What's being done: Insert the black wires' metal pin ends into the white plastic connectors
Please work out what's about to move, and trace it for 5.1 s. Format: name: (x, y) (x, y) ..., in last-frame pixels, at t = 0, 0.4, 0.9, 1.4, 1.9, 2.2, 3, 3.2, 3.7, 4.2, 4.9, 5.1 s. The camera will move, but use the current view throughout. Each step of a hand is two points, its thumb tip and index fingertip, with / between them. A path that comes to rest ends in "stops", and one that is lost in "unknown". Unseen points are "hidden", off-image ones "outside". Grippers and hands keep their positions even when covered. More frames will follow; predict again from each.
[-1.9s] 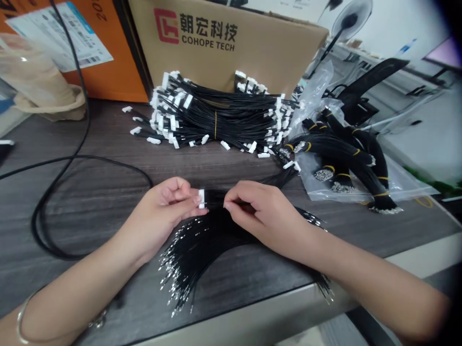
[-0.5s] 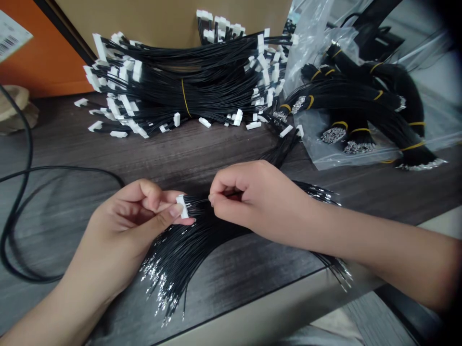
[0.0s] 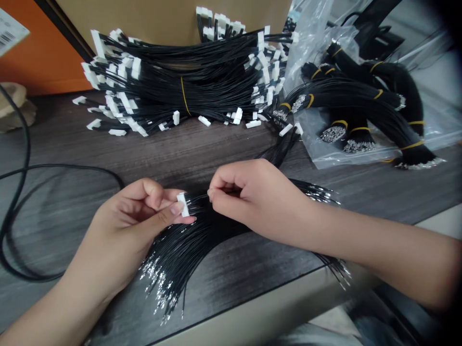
right hand: (215, 195)/(222, 209) (216, 192)/(223, 206) (216, 202)/(222, 217) (213, 200)/(219, 212) (214, 193)/(216, 202) (213, 193)/(213, 201) (211, 193)/(220, 204) (211, 191)/(220, 201) (211, 194)/(220, 202) (212, 196)/(221, 204) (214, 196)/(221, 206) (214, 199)/(221, 210)

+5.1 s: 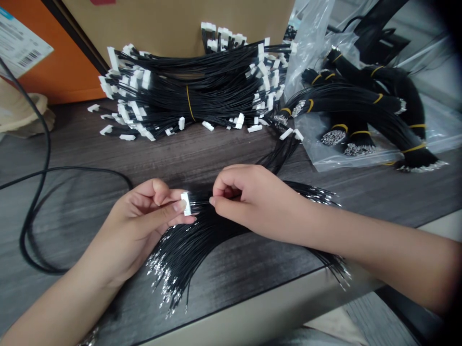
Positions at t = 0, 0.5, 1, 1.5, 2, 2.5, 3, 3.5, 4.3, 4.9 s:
white connector with black wires: (186, 204) (187, 204) (187, 205) (183, 203) (182, 202) (183, 204) (186, 206) (188, 207) (188, 204) (180, 196)
right hand: (217, 200)/(223, 210) (216, 199)/(222, 212) (216, 202)/(222, 214) (213, 198)/(220, 210) (210, 199)/(219, 209) (209, 200)/(217, 209) (209, 205)/(212, 212) (212, 204)/(218, 214) (211, 188)/(213, 204) (209, 227)/(210, 228)

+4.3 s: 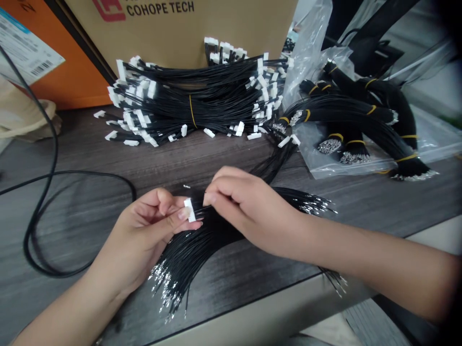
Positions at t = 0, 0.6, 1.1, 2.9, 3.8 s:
white connector with black wires: (190, 210) (183, 201) (183, 199) (176, 193) (180, 203)
left hand: (192, 213)/(168, 219) (184, 205)/(165, 208) (186, 201)/(182, 192) (174, 197)/(172, 182) (182, 200)/(183, 189)
right hand: (213, 195)/(214, 209) (209, 232)/(211, 233) (209, 228)/(211, 233) (194, 246)/(196, 241) (217, 199)/(209, 203)

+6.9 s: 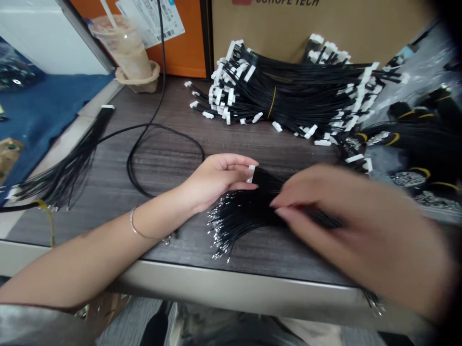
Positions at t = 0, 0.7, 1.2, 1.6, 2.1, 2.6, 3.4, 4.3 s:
white connector with black wires: (251, 174) (246, 172) (246, 172) (246, 170) (253, 179) (257, 181) (258, 182) (261, 189)
black wire with metal pins: hidden hidden hidden (277, 208) (306, 189) (305, 190) (302, 193) (294, 195)
left hand: (252, 175)/(257, 167) (250, 171)/(253, 166) (250, 171)/(254, 166) (249, 172)/(253, 165) (259, 177)/(262, 171) (261, 181)/(264, 174) (262, 184)/(266, 175) (266, 191)/(269, 183)
right hand: (278, 209)/(268, 208) (237, 217)/(232, 225) (239, 216)/(232, 221) (250, 204)/(249, 209) (286, 187)/(283, 195) (285, 188)/(284, 196) (284, 191)/(280, 199) (274, 193)/(271, 201)

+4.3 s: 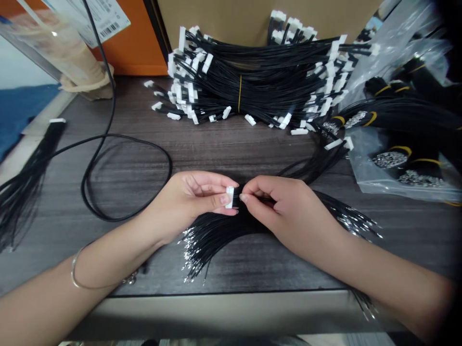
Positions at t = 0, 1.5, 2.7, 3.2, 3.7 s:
white connector with black wires: (230, 197) (223, 176) (223, 181) (224, 190) (226, 193)
left hand: (236, 199)/(239, 189) (219, 177)/(223, 168) (221, 181)/(225, 171) (229, 192)/(234, 180) (233, 194)/(237, 184)
right hand: (248, 199)/(244, 209) (252, 204)/(249, 209) (247, 205)/(244, 210) (254, 195)/(253, 199) (251, 198)/(249, 204)

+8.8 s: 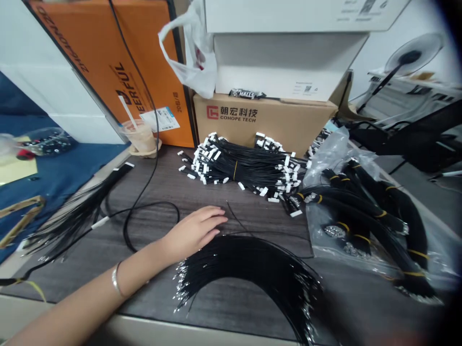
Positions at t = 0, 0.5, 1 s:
left hand: (218, 227)/(228, 218) (236, 217)/(231, 219) (226, 245)/(221, 246)

